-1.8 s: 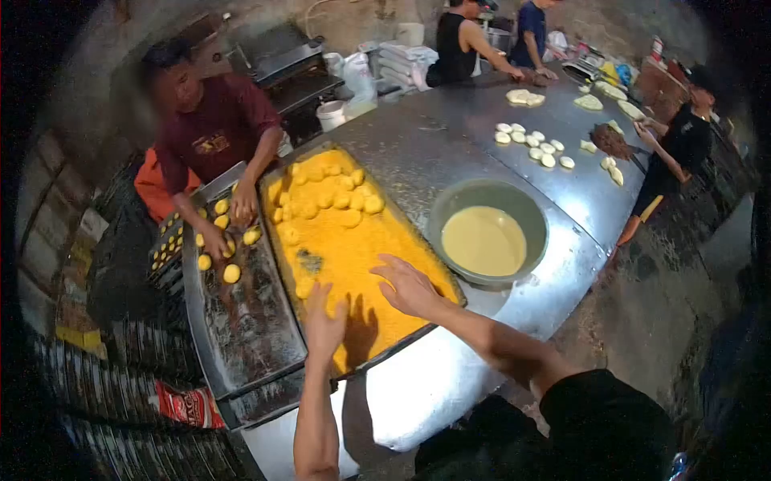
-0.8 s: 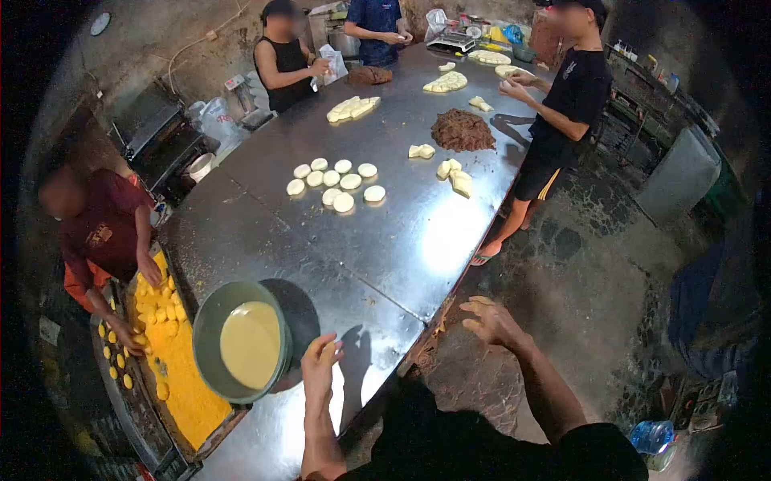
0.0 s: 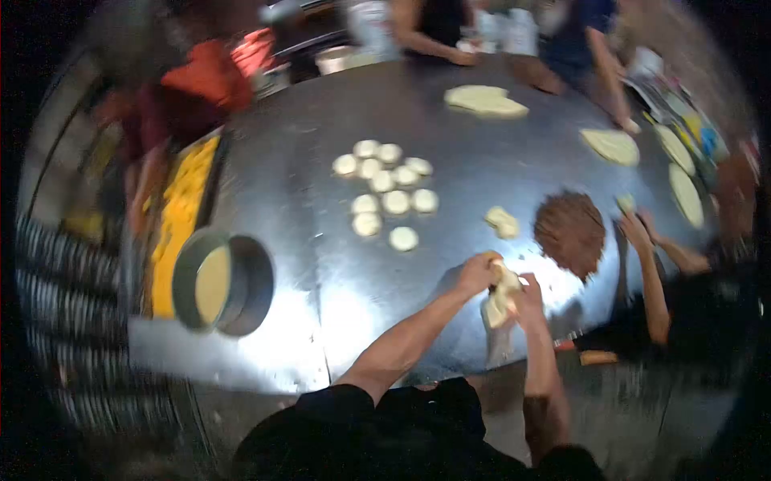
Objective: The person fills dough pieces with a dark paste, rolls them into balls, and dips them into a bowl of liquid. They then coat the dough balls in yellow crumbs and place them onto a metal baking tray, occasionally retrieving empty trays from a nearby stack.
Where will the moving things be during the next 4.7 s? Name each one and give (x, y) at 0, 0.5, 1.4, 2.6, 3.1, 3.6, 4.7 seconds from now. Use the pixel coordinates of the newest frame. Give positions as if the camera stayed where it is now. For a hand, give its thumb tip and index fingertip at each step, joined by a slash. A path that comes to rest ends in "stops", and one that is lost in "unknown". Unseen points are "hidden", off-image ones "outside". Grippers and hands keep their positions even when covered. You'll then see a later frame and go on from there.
pale dough piece: (502, 277) (364, 298) (376, 301) (305, 309) (275, 311) (283, 307) hidden
left hand: (498, 268)/(500, 260) (365, 289)/(368, 274) (378, 298)/(384, 295) (306, 311)/(309, 298) (255, 308)/(270, 304) (260, 301)/(287, 303) (440, 241)/(440, 228)
right hand: (508, 292)/(512, 277) (421, 292)/(422, 267) (435, 303)/(442, 293) (313, 309)/(315, 301) (269, 313)/(263, 301) (275, 315)/(264, 299) (393, 324)/(400, 296)

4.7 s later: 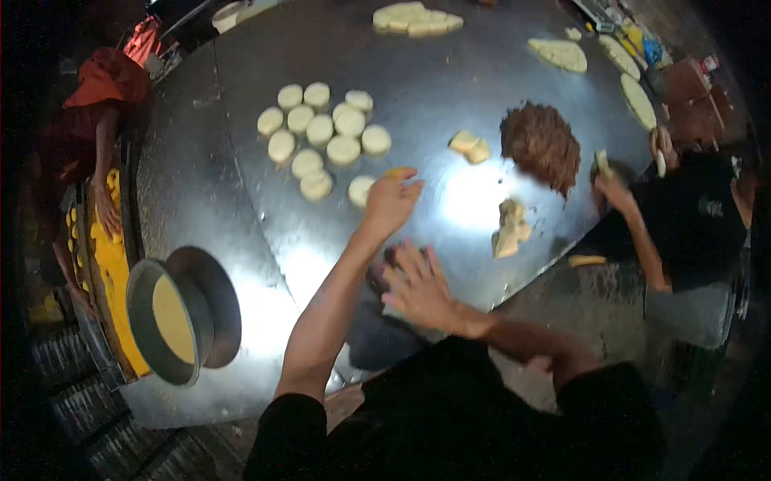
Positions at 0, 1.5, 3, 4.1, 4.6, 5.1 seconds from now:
pale dough piece: (478, 152) (229, 331) (333, 278) (309, 292) (316, 321) (396, 336)
pale dough piece: (463, 142) (463, 142) (463, 142) (463, 142) (463, 142) (333, 266)
left hand: (416, 186)/(410, 171) (206, 367)/(217, 358) (323, 290)/(336, 278) (257, 288)/(303, 287) (268, 330)/(309, 318) (304, 310)/(298, 299)
right hand: (388, 296)/(385, 262) (212, 392)/(225, 382) (338, 297)/(332, 276) (316, 344)/(308, 338) (319, 380)/(299, 378) (388, 346)/(371, 335)

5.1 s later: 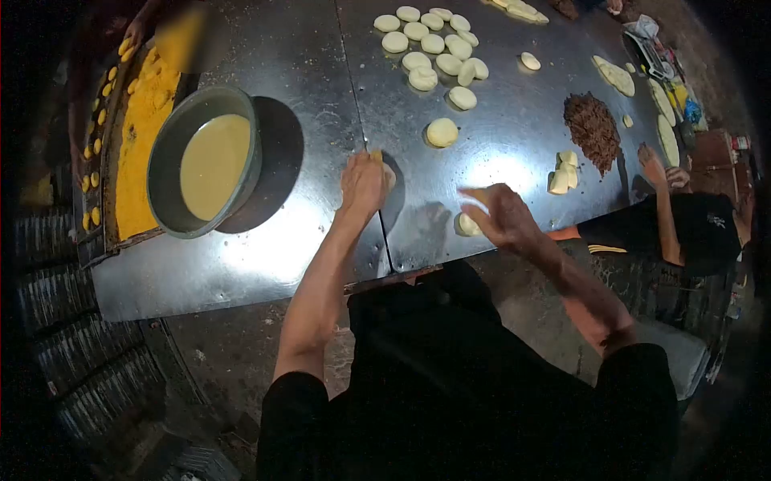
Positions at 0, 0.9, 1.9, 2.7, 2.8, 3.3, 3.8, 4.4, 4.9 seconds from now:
pale dough piece: (467, 224) (468, 232) (399, 120) stops
pale dough piece: (385, 176) (355, 199) (479, 124) (488, 134) (489, 129) (396, 158) (434, 132) (421, 146) (461, 228)
lump of dark paste: hidden hidden hidden (574, 99) (520, 115) hidden hidden hidden hidden
left hand: (381, 176)/(378, 165) (353, 190)/(352, 188) (453, 126)/(458, 125) (481, 129)/(482, 131) (479, 121)/(483, 125) (398, 158)/(395, 140) (399, 113)/(422, 121) (397, 131)/(427, 142) (334, 231)/(337, 222)
right hand: (474, 216)/(464, 197) (478, 229)/(471, 205) (501, 132)/(502, 139) (587, 97)/(574, 94) (530, 120)/(519, 112) (420, 165)/(416, 148) (443, 130)/(445, 114) (435, 175)/(432, 156) (464, 224)/(458, 207)

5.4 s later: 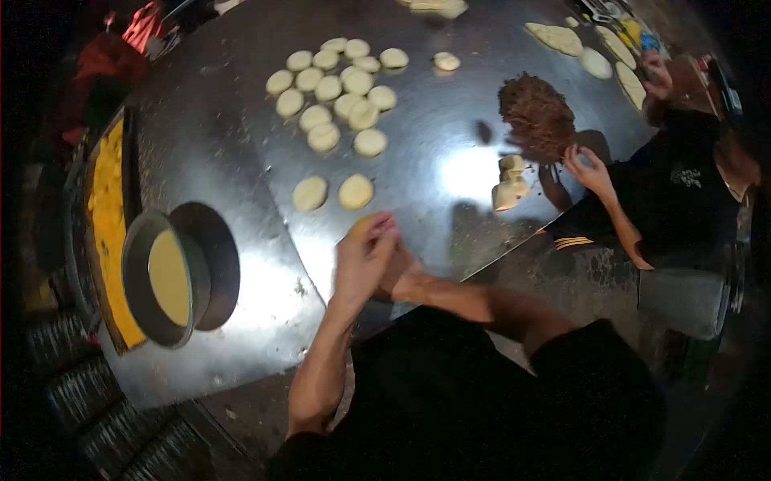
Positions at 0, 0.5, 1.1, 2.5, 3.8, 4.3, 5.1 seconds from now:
pale dough piece: (420, 291) (448, 288) (387, 156) (387, 171) stops
pale dough piece: (504, 197) (442, 193) (350, 279) (365, 211) (296, 278) (320, 232) (388, 297)
left hand: (394, 230)/(389, 218) (447, 201)/(436, 192) (348, 274)/(339, 267) (372, 207)/(369, 196) (262, 282)/(289, 266) (273, 220)/(318, 213) (272, 328)/(276, 318)
right hand: (361, 277)/(354, 251) (458, 293)/(447, 275) (397, 182)/(401, 149) (535, 119)/(543, 109) (303, 288)/(303, 266) (328, 234)/(320, 219) (377, 295)/(366, 281)

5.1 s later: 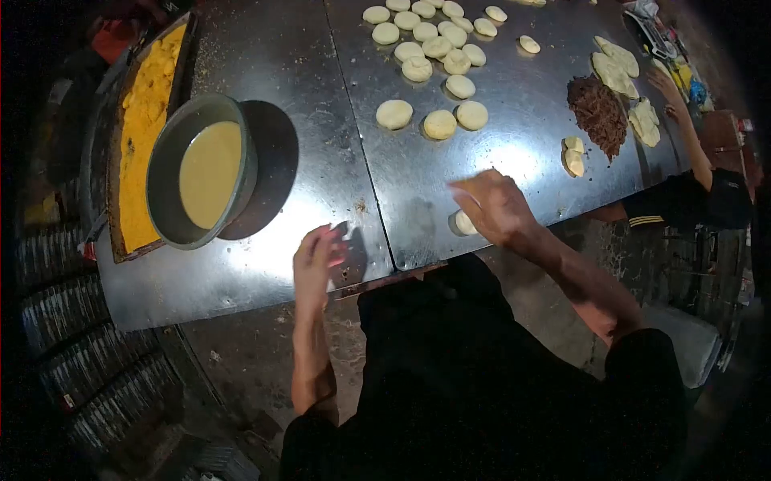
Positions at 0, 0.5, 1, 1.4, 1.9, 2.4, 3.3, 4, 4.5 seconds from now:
pale dough piece: (464, 222) (495, 236) (523, 249) (429, 92) stops
pale dough piece: (573, 144) (573, 144) (567, 151) (416, 175) (346, 161) (509, 118) (499, 132) (377, 179) (467, 128)
lump of dark paste: hidden hidden hidden hidden hidden hidden (514, 129) (383, 174) hidden
left hand: (328, 235)/(332, 227) (460, 158)/(456, 155) (562, 154)/(549, 150) (400, 183)/(394, 177) (327, 156)/(334, 152) (470, 120)/(480, 120) (490, 117)/(493, 122) (362, 171)/(376, 163) (466, 124)/(465, 119)
right hand: (465, 211)/(454, 197) (437, 205)/(433, 173) (534, 238)/(528, 223) (434, 112)/(427, 93) (343, 171)/(339, 147) (511, 151)/(513, 147) (522, 133)/(517, 127) (501, 114)/(503, 114) (486, 111)/(477, 106)

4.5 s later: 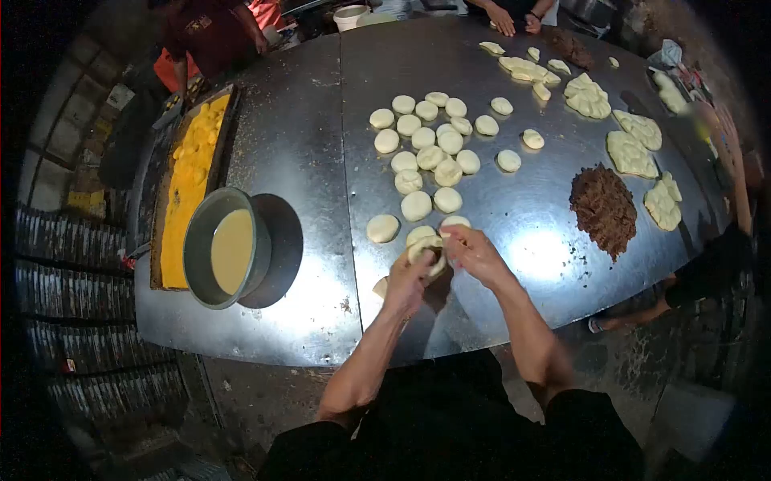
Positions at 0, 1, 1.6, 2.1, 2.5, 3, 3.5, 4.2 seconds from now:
pale dough piece: (428, 255) (280, 330) (439, 319) (439, 321) (439, 321) (374, 268) (384, 263) (397, 257)
pale dough piece: (382, 286) hidden hidden (337, 313) (309, 325) (337, 311) (374, 291) (410, 279)
left hand: (426, 252)/(431, 243) (263, 293)/(300, 294) (386, 280)/(383, 267) (336, 314)/(328, 298) (301, 321)/(305, 317) (336, 308)/(340, 302) (344, 276)/(356, 281) (410, 280)/(412, 267)
right hand: (447, 239)/(443, 231) (310, 327)/(297, 308) (449, 329)/(445, 323) (417, 285)/(416, 260) (432, 292)/(436, 272) (383, 290)/(381, 276) (378, 254)/(379, 278) (586, 197)/(587, 194)

